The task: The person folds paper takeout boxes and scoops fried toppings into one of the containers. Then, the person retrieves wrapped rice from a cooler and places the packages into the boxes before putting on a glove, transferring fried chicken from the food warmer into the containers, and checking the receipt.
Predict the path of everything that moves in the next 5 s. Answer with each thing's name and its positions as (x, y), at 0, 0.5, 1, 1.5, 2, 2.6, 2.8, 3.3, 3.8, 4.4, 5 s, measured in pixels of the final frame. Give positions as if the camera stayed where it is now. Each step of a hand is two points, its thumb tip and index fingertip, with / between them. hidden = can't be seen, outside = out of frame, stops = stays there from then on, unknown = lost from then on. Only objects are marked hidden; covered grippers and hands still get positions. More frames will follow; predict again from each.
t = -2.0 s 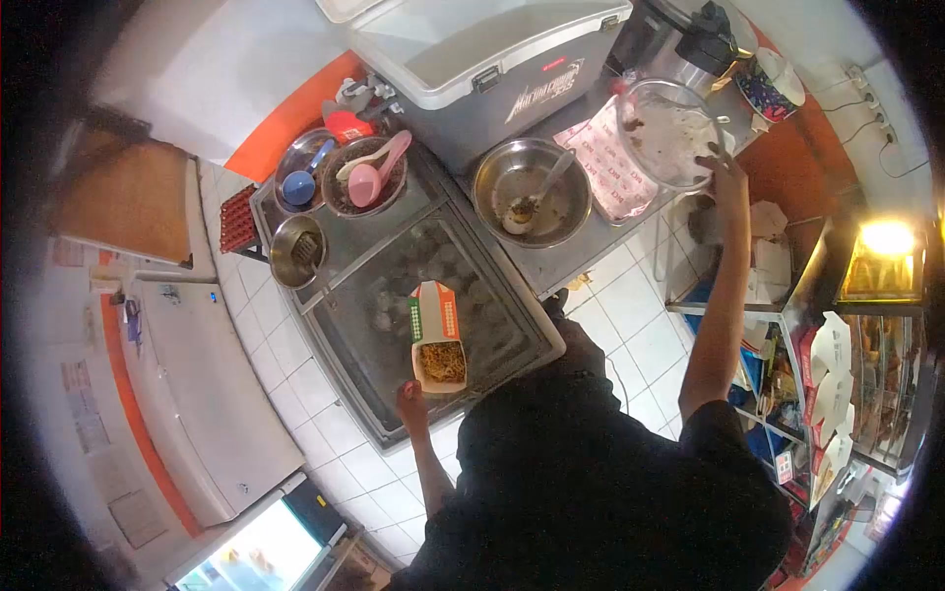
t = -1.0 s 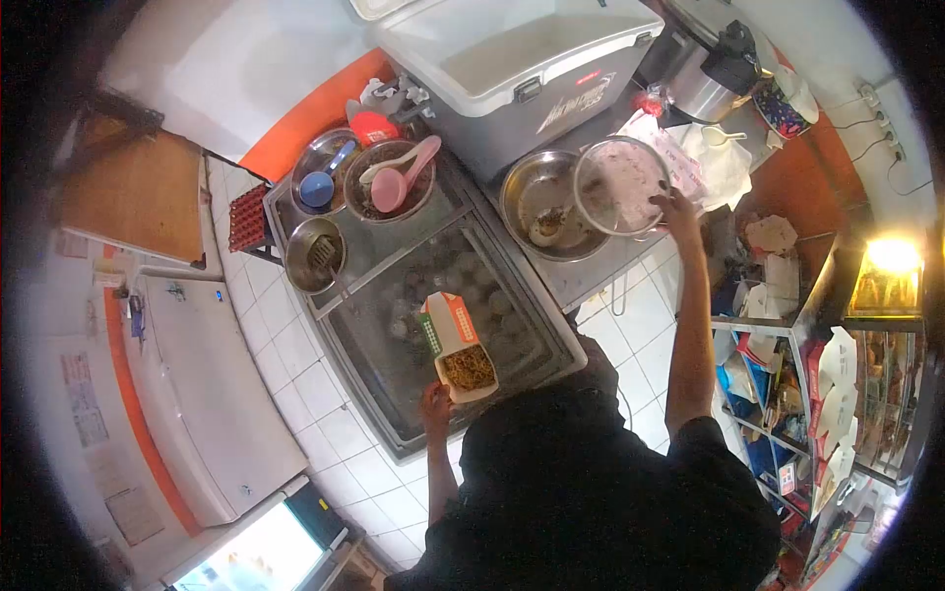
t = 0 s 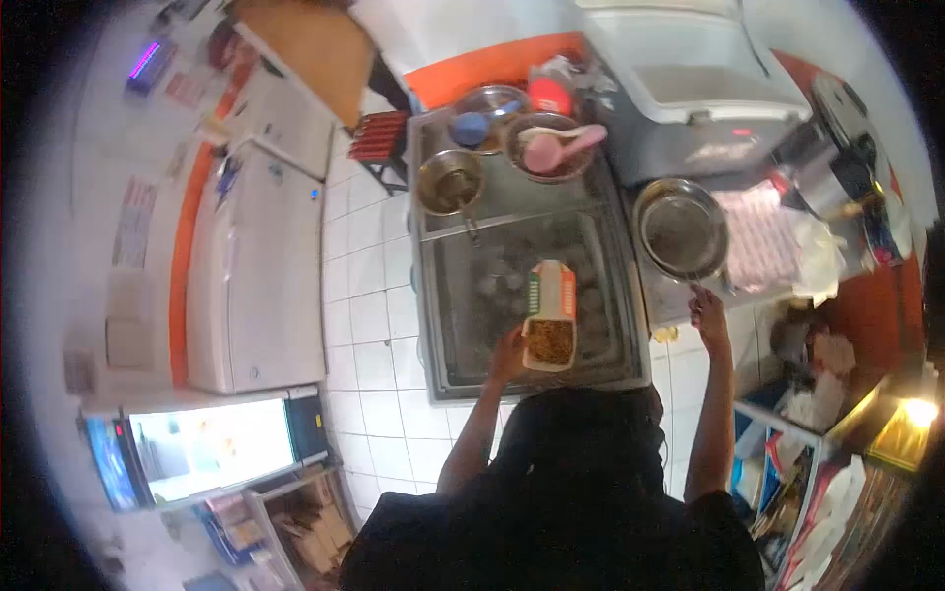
wire mesh strainer: (682, 233) (691, 239) (723, 243) (567, 246) (358, 259) (299, 189) (300, 171) (285, 153) (282, 145) hidden hidden
steel mixing bowl: (681, 229) (681, 229) (684, 231) (580, 275) (362, 258) (304, 186) (306, 167) (291, 149) (286, 148) hidden hidden
orange and green takeout box of noodles: (551, 321) (552, 316) (548, 320) (548, 320) (548, 320) (548, 320) (548, 320) (548, 320) (548, 320) (548, 320) (583, 310)
left hand: (526, 340)/(521, 325) (549, 331)/(543, 316) (665, 259)/(658, 269) (553, 334)/(545, 323) (390, 318)/(380, 311) (312, 203)/(318, 208) (316, 180)/(320, 182) (299, 163)/(304, 164) (313, 157)/(295, 159) (492, 307)/(494, 306) (555, 325)/(576, 313)
right hand: (702, 292)/(692, 290) (694, 325)/(692, 310) (724, 322)/(720, 316) (633, 320)/(631, 299) (565, 266)/(565, 228) (647, 359)/(657, 338) (639, 353)/(647, 334) (638, 352)/(644, 337) (669, 390)/(665, 378) (646, 359)/(646, 354) (619, 345)/(616, 326)

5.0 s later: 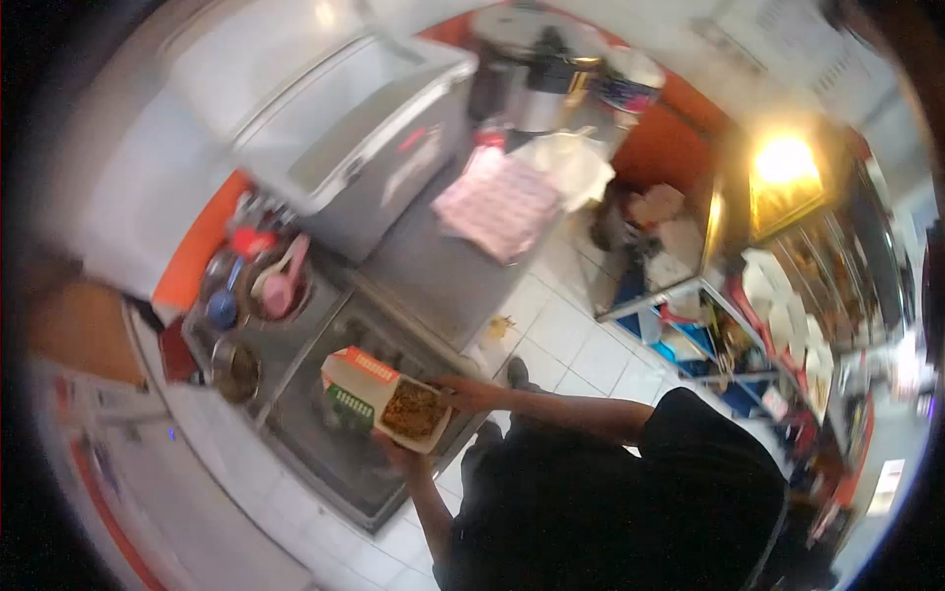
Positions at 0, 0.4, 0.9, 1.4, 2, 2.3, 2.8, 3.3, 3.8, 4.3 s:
orange and green takeout box of noodles: (390, 400) (597, 333) (718, 317) (773, 379) (813, 426) (836, 425) (832, 411) (839, 393) (839, 393) hidden
left hand: (376, 432)/(389, 405) (561, 335)/(610, 334) (696, 281)/(715, 308) (765, 356)/(764, 386) (811, 417)/(808, 421) (827, 409)/(827, 405) (815, 411)/(813, 405) (769, 481)/(767, 480) (710, 492)/(707, 492) (678, 470)/(675, 469)
right hand: (438, 402)/(427, 387) (626, 308)/(630, 275) (754, 322)/(766, 288) (804, 388)/(813, 386) (816, 447)/(808, 438) (831, 437)/(830, 432) (833, 424)/(830, 420) (826, 402)/(823, 400) (776, 420)/(771, 418) (751, 346)/(748, 337)

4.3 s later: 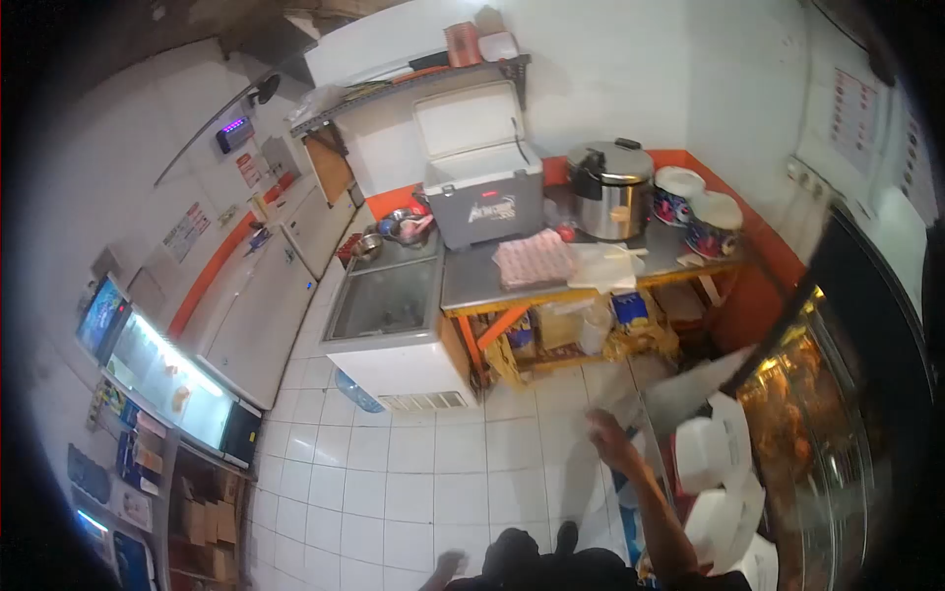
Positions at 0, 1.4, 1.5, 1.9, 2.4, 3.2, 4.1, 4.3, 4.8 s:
white paper-wrapped rice packet: hidden hidden hidden (466, 222) (429, 163) (418, 167) stops
left hand: (468, 548)/(471, 547) (438, 179)/(444, 173) (437, 180)/(442, 173) (421, 167)/(425, 166) (423, 155)/(429, 172) (413, 162)/(421, 172) stops
right hand: (593, 438)/(591, 418) (482, 207)/(484, 205) (475, 214)/(480, 212) (464, 219)/(471, 220) (442, 157)/(444, 162) (458, 211)/(458, 217) (448, 200)/(448, 200) stops

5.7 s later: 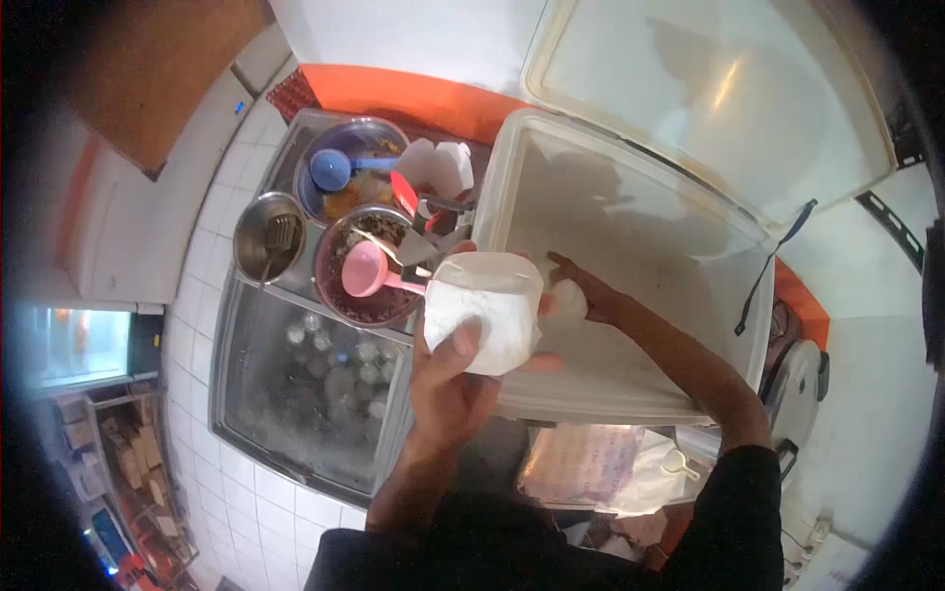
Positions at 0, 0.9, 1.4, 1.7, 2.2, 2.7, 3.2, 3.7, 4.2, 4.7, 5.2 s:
white paper-wrapped rice packet: (483, 312) (473, 311) (465, 323) (457, 328) (474, 320) (469, 315) (493, 312) outside outside outside outside
white paper-wrapped rice packet: (565, 301) (526, 341) (526, 341) (519, 338) (535, 332) (558, 333) (730, 408) outside outside outside outside
white paper-wrapped rice packet: hidden (502, 288) (504, 291) (505, 292) (504, 294) (516, 293) (724, 333) outside outside outside outside
white paper-wrapped rice packet: (501, 316) (501, 316) (501, 316) (501, 316) (506, 320) (517, 327) (544, 549) outside outside outside outside
left hand: (470, 334)/(471, 243) (424, 341)/(441, 249) (419, 343)/(425, 257) (407, 343)/(420, 261) (423, 341)/(435, 249) (418, 335)/(427, 251) (491, 335)/(510, 294) outside outside outside outside
right hand: (557, 274)/(550, 265) (507, 315)/(510, 276) (517, 312)/(503, 283) (513, 312)/(501, 282) (528, 316)/(504, 291) (545, 308)/(521, 299) (692, 419)/(687, 371) outside outside outside outside

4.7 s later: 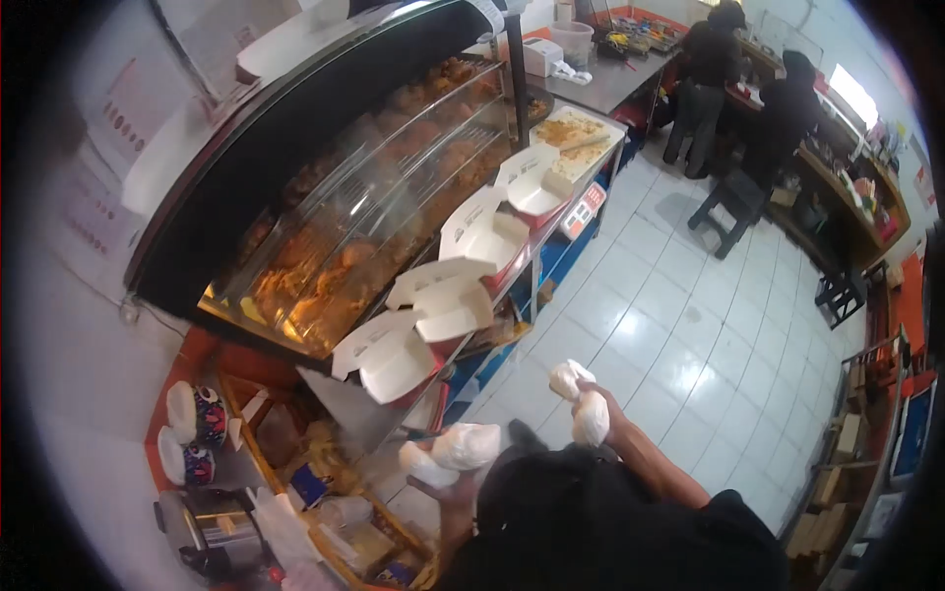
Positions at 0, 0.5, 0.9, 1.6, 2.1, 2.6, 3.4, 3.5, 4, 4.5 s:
white paper-wrapped rice packet: (425, 465) (502, 291) (520, 284) (513, 305) (467, 363) (435, 351) (380, 381) (382, 384) (389, 381) (393, 376)
white paper-wrapped rice packet: (591, 418) (552, 199) (545, 197) (521, 208) stops
white paper-wrapped rice packet: (570, 380) (526, 200) (518, 215) (498, 253) (476, 257) stops
white paper-wrapped rice packet: (467, 445) (535, 260) (535, 249) (528, 270) (481, 328) (449, 310) (434, 329) (427, 325) stops
red and white paper takeout box: (391, 361) (391, 361) (391, 361) (391, 361) (391, 361) (391, 361) (394, 376) (405, 380) (388, 364) (387, 364)
left hand: (483, 457)/(449, 435) (486, 288)/(500, 258) (512, 278)/(511, 263) (508, 300)/(506, 285) (454, 363)/(462, 340) (419, 354)/(426, 331) (396, 377)/(366, 369) (399, 381)/(367, 382) (392, 376)/(375, 387) (516, 212)/(519, 213)
right hand: (582, 381)/(572, 390) (533, 188)/(531, 175) (522, 201)/(508, 193) (482, 230)/(479, 239) (472, 235)/(467, 233) (447, 302)/(444, 302) (432, 330)/(427, 313) (430, 335)/(422, 320) (494, 227)/(488, 227) (568, 116)/(566, 117)

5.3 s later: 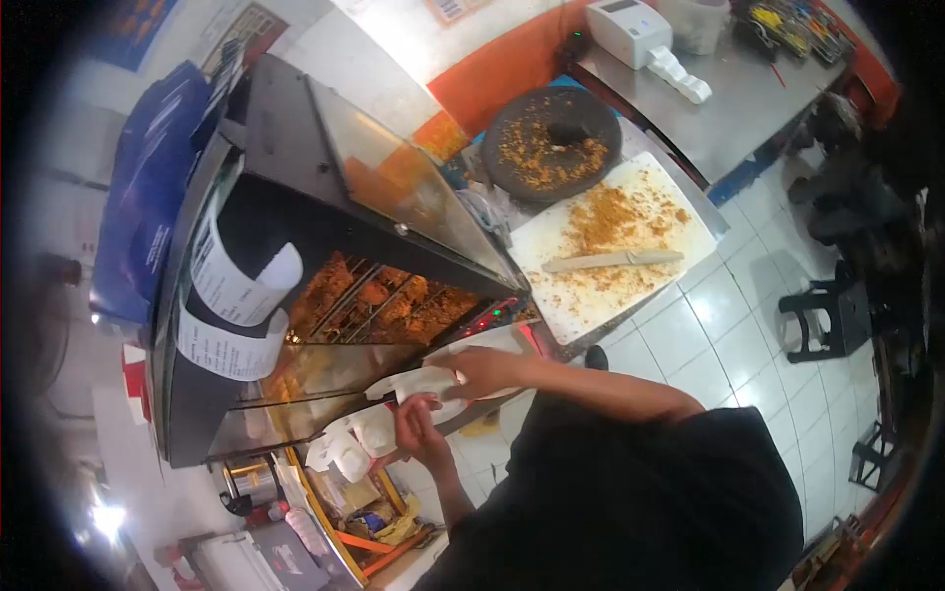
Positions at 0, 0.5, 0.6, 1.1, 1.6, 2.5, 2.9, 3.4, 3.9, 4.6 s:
sliding glass warmer door: (328, 366) (294, 394) stops
fried chicken piece: hidden hidden hidden hidden hidden hidden (414, 265) (492, 357) stops
fried chicken piece: hidden hidden hidden hidden hidden hidden hidden hidden (368, 308) (340, 360)
left hand: (421, 402)/(420, 395) (471, 389)/(472, 384) (495, 371)/(497, 365) (478, 370)/(472, 358) (488, 426)/(484, 419) (464, 457)/(461, 450) (473, 462)/(475, 455) (516, 409)/(512, 384) (505, 439)/(503, 416) (469, 452)/(468, 433)
right hand: (449, 398)/(438, 360) (478, 204)/(475, 186) (483, 204)/(481, 188) (519, 309)/(514, 305) (510, 401)/(507, 390) (371, 289)/(356, 248) (407, 264)/(388, 264) (484, 372)/(479, 357) (365, 303)/(338, 287) (345, 372)/(317, 381)

